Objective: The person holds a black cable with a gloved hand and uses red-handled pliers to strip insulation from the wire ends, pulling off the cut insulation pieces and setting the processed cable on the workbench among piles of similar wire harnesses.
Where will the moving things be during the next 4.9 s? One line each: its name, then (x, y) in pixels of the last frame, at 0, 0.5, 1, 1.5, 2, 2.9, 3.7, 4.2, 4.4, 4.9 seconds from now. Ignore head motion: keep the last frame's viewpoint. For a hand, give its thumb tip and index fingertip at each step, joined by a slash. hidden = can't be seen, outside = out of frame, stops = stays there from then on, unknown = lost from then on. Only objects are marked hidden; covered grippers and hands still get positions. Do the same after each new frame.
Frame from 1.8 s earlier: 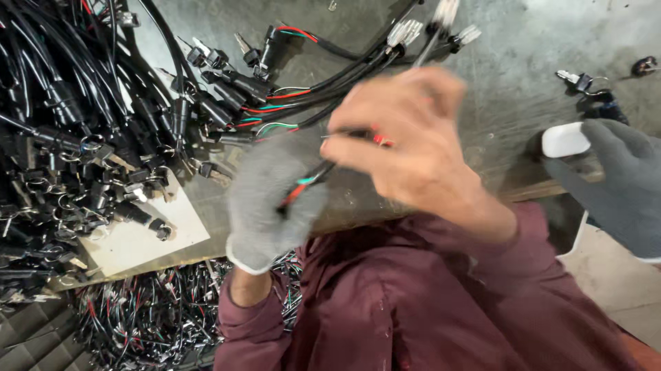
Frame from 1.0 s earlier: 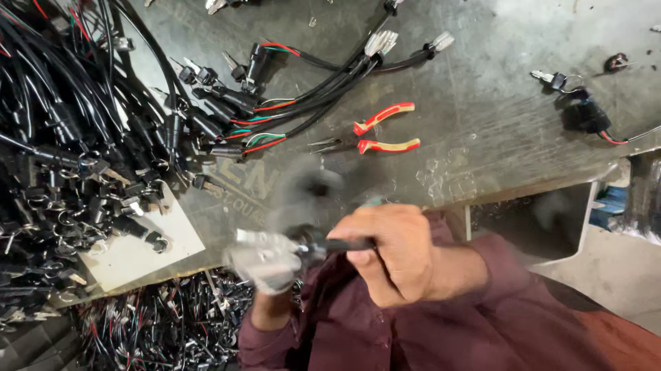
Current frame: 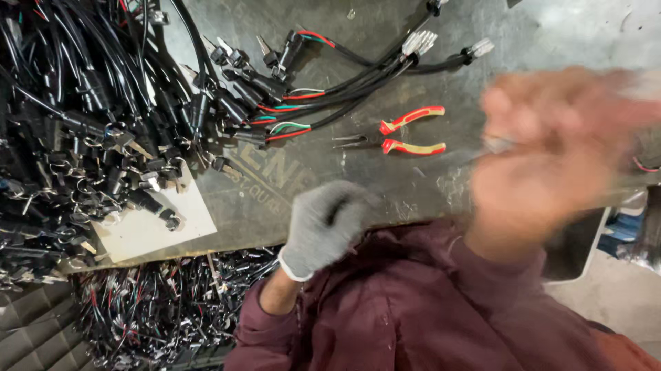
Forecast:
red and yellow pliers: (390, 137) (390, 137) (390, 137) (390, 137) (390, 137) (390, 137) (406, 171) (400, 183) (392, 185) (404, 197)
black cable with key switch: (413, 191) (290, 190) (288, 189) (279, 187) (295, 180) (289, 99) (403, 122) (430, 144) (408, 122) (444, 128)
left hand: (364, 200)/(369, 191) (348, 180)/(335, 161) (349, 190)/(344, 168) (351, 193)/(347, 162) (369, 214)/(374, 179) (348, 192)/(351, 160) (383, 216)/(366, 169) (386, 236)/(367, 166) (380, 211)/(347, 158) (365, 211)/(349, 169)
right hand: (561, 118)/(496, 122) (373, 183)/(373, 155) (376, 193)/(367, 173) (374, 191)/(366, 171) (372, 204)/(356, 196) (365, 212)/(372, 167) (390, 180)/(391, 159) (381, 189)/(394, 171) (384, 190)/(384, 167) (395, 202)/(402, 182)

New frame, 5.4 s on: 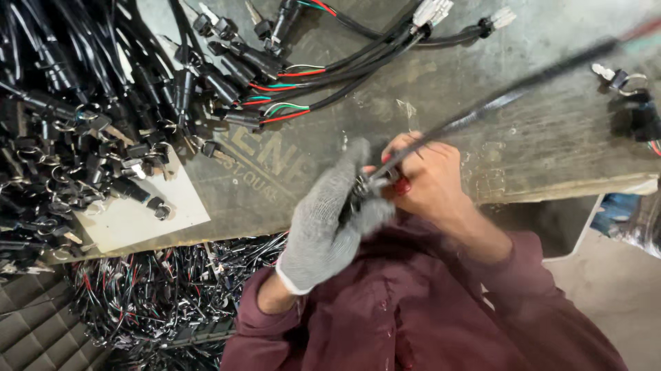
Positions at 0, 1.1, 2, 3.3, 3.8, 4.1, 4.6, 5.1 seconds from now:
red and yellow pliers: (397, 178) (400, 125) stops
black cable with key switch: (307, 85) (327, 92) (347, 223) (277, 157) (278, 185) (280, 166) (292, 128) (295, 150)
left hand: (380, 213)/(362, 154) (334, 150)/(311, 86) (289, 169)/(307, 154) (348, 171)/(343, 150) (365, 188)/(355, 169) (363, 182)/(351, 146) (350, 178)/(338, 153) (372, 198)/(373, 161)
right hand: (382, 183)/(387, 161) (378, 103)/(370, 103) (350, 242)/(353, 226) (363, 177)/(353, 156) (388, 177)/(368, 153) (377, 180)/(369, 151) (369, 179)/(362, 150) (379, 191)/(353, 174)

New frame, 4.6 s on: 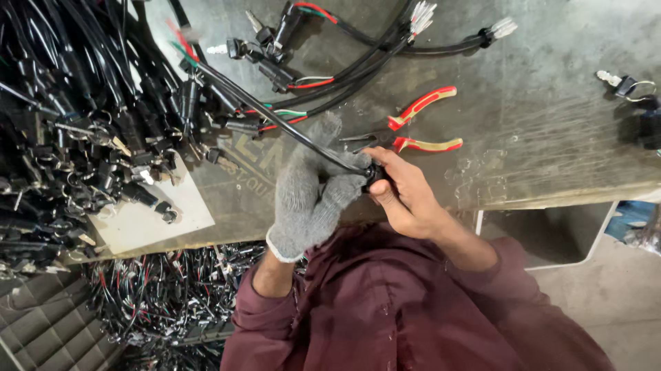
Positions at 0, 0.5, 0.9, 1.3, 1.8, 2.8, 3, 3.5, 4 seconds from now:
red and yellow pliers: (400, 133) (400, 133) (400, 133) (400, 133) (425, 128) (388, 165) (390, 169) (380, 170) (383, 171)
black cable with key switch: (294, 134) (297, 156) (299, 246) (336, 102) (364, 93) (403, 126) (399, 125) (400, 130) (374, 110)
left hand: (352, 184)/(340, 159) (374, 204)/(375, 167) (369, 256)/(376, 238) (363, 185)/(370, 154) (359, 189)/(363, 162) (371, 221)/(349, 156) (369, 224)/(345, 157) (369, 224)/(345, 158) (366, 214)/(334, 152)
right hand: (372, 184)/(365, 155) (381, 196)/(356, 179) (383, 246)/(366, 237) (365, 187)/(382, 143) (405, 154)/(416, 110) (384, 169)/(379, 149) (376, 171)/(370, 146) (373, 172)/(370, 153) (372, 179)/(383, 159)

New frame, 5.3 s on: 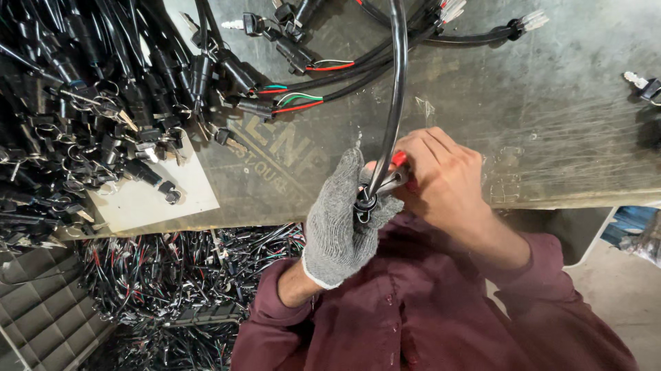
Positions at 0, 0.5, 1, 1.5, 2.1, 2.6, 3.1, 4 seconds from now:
red and yellow pliers: (402, 171) (401, 173) (404, 181) (401, 184) (427, 119) stops
black cable with key switch: (396, 108) (402, 110) (411, 107) (448, 170) hidden hidden hidden hidden
black cable with key switch: (318, 81) (318, 81) (318, 81) (318, 81) (318, 81) (371, 72) (419, 35) (352, 205)
black cable with key switch: (365, 58) (365, 58) (365, 58) (365, 58) (365, 58) (385, 64) (426, 36) (426, 36)
left hand: (389, 206)/(354, 156) (389, 197)/(362, 153) (360, 194)/(355, 154) (386, 239)/(392, 170) (257, 120)/(224, 74) (326, 103)/(318, 55) (362, 128)/(350, 82) (270, 164)/(271, 165)
right hand: (369, 171)/(401, 156) (371, 169)/(403, 161) (386, 194)/(403, 171) (376, 185)/(391, 173) (340, 69)/(344, 57) (387, 75)/(400, 60) (475, 7)/outside (344, 212)/(351, 197)

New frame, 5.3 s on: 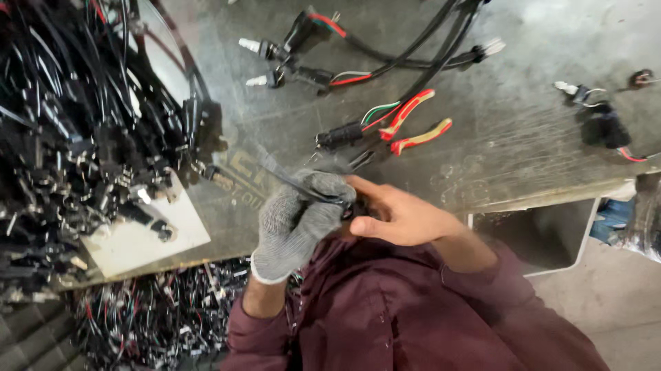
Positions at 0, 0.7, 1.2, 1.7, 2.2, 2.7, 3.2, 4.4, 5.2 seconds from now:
red and yellow pliers: (395, 139) (395, 139) (395, 139) (395, 139) (395, 139) (395, 139) (408, 135) (376, 184) (377, 193)
black cable with key switch: (294, 183) (272, 238) (260, 217) (276, 182) (294, 204) (320, 109) (328, 106) (352, 121) (383, 123)
left hand: (330, 205)/(337, 190) (361, 215)/(338, 200) (354, 212)/(330, 188) (358, 210)/(343, 185) (371, 245)/(372, 220) (365, 191)/(372, 156) (346, 191)/(352, 171) (361, 211)/(330, 173) (363, 228)/(345, 176)
right hand: (358, 212)/(335, 178) (366, 210)/(359, 174) (376, 204)/(361, 181) (365, 204)/(358, 193) (374, 222)/(358, 206) (379, 196)/(381, 161) (397, 157)/(420, 125) (371, 199)/(370, 173) (361, 196)/(373, 177)

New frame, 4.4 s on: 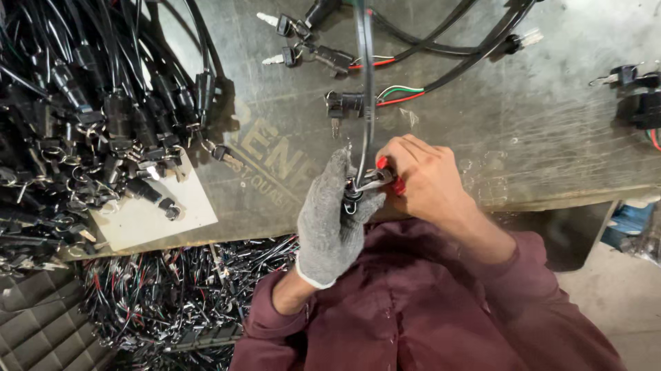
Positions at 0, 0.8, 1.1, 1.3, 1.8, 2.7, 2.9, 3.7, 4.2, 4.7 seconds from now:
red and yellow pliers: (388, 175) (389, 185) (387, 176) (389, 157) (404, 146) stops
black cable with key switch: (369, 108) (402, 111) (415, 128) (147, 115) hidden hidden hidden hidden hidden hidden
black cable with key switch: (436, 85) (436, 85) (436, 85) (436, 85) (419, 90) (313, 189) (385, 175) (373, 125) (294, 192) (292, 146)
left hand: (371, 201)/(342, 161) (373, 219)/(358, 165) (358, 228)/(350, 168) (226, 168)/(188, 131) (380, 162)/(368, 128) (300, 197)/(305, 167) (367, 232)/(355, 190) (343, 182)/(369, 181) (361, 189)/(349, 168) (366, 187)/(353, 160)
right hand: (382, 190)/(383, 163) (372, 186)/(386, 168) (379, 174)/(385, 160) (375, 178)/(384, 118) (410, 132)/(416, 128) (344, 205)/(368, 201) (388, 203)/(389, 173) (465, 99)/(413, 74) (376, 199)/(379, 150) (391, 183)/(377, 155)

